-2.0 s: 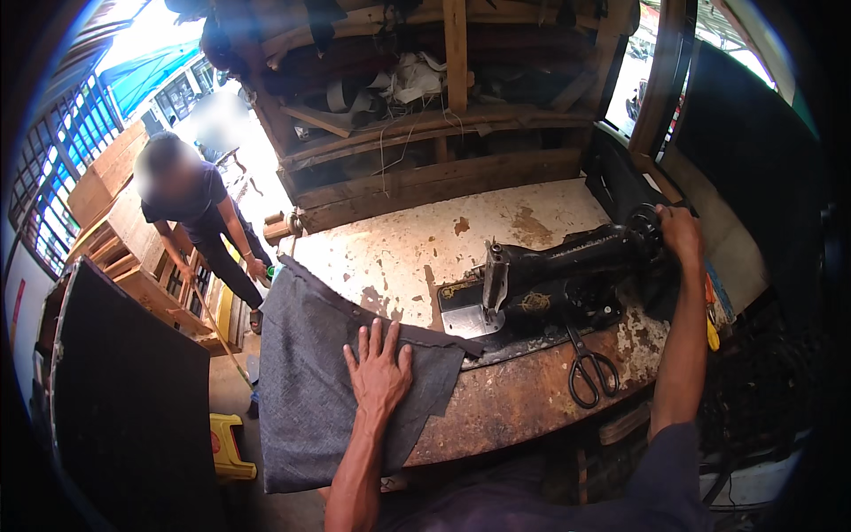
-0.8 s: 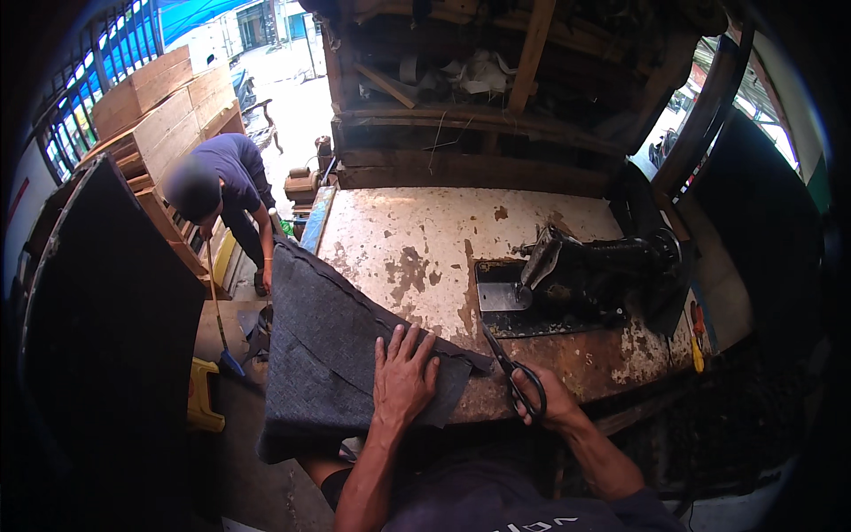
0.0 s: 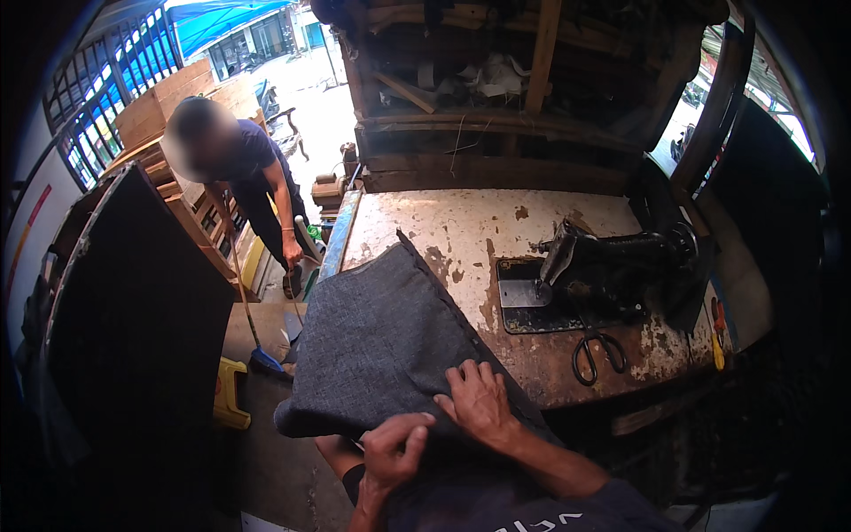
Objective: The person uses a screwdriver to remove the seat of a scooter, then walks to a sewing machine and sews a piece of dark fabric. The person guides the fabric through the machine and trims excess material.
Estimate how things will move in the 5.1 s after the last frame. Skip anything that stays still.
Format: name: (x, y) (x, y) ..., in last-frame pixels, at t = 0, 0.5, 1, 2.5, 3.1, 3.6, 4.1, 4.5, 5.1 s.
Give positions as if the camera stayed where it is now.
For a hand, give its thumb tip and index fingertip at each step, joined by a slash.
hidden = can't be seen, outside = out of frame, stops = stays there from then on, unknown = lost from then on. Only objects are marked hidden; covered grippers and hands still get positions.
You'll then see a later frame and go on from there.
dark gray zippered fabric: (392, 346) (431, 344) (429, 345) (425, 340) (423, 351) (429, 348) (426, 353) stops
left hand: (427, 432)/(429, 420) (374, 385)/(360, 368) (451, 311)/(439, 286) (406, 276)/(397, 255) (470, 330)/(458, 305) (475, 364)/(479, 337) (308, 322)/(290, 329) (307, 313)/(297, 319) (391, 327)/(383, 308)
right hand: (439, 395)/(452, 376) (556, 327)/(557, 313) (469, 392)/(473, 356) (518, 434)/(514, 428) (528, 437)/(529, 439) (528, 367)/(534, 349) (537, 357)/(553, 349) (533, 359)/(543, 361) (524, 347)/(535, 332)

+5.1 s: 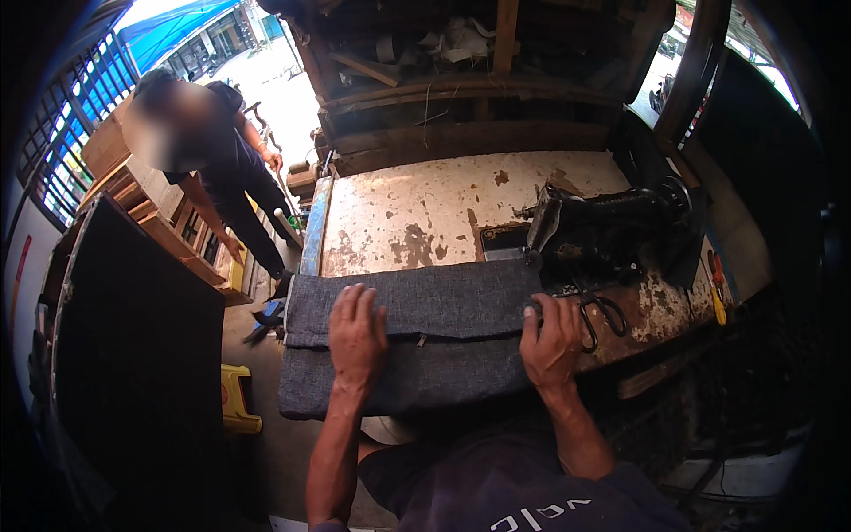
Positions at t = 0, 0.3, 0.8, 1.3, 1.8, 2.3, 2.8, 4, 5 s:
dark gray zippered fabric: (415, 338) (416, 337) (409, 332) (416, 329) (412, 320) (403, 324) (402, 331) (413, 328) (405, 327)
left hand: (379, 315)/(368, 296) (399, 351)/(398, 319) (432, 365)/(433, 332) (423, 360)/(425, 329) (406, 336)/(399, 305) (298, 337)/(279, 333) (288, 322)/(290, 320) (417, 327)/(403, 331) (353, 328)/(341, 336)
right hand: (519, 320)/(528, 303) (468, 351)/(475, 314) unknown

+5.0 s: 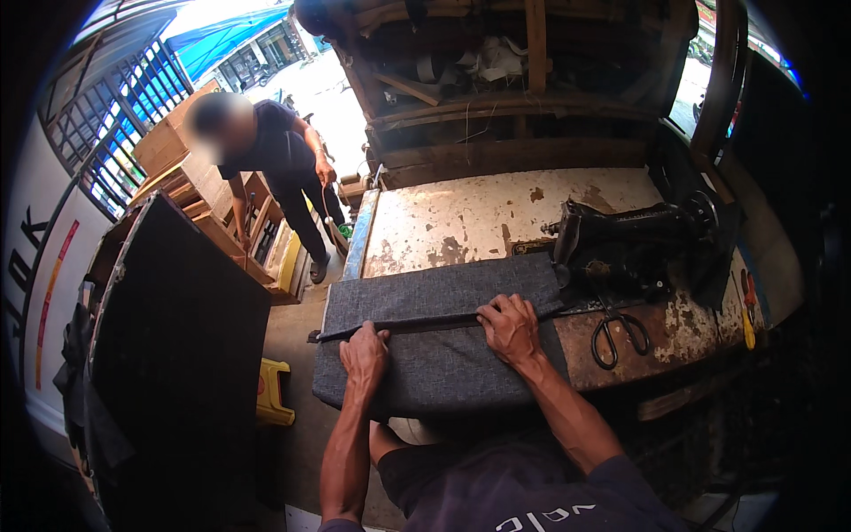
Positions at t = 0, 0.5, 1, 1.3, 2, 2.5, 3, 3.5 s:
dark gray zippered fabric: (436, 332) (435, 334) (441, 334) (441, 345) (447, 366) (448, 373) (444, 382) (532, 395)
left hand: (388, 330)/(376, 336) (394, 344)/(388, 332) (401, 348)/(394, 328) (341, 345)/(319, 341) (352, 346)/(334, 344) (377, 341)/(379, 321) (378, 336)/(368, 319) (558, 313)/(545, 298)
right hand: (482, 319)/(482, 313) (467, 340)/(462, 316) (475, 336)/(470, 321) (495, 344)/(497, 342) (406, 348)/(410, 343) (444, 366)/(445, 325) (498, 376)/(486, 357) (617, 357)/(626, 343)

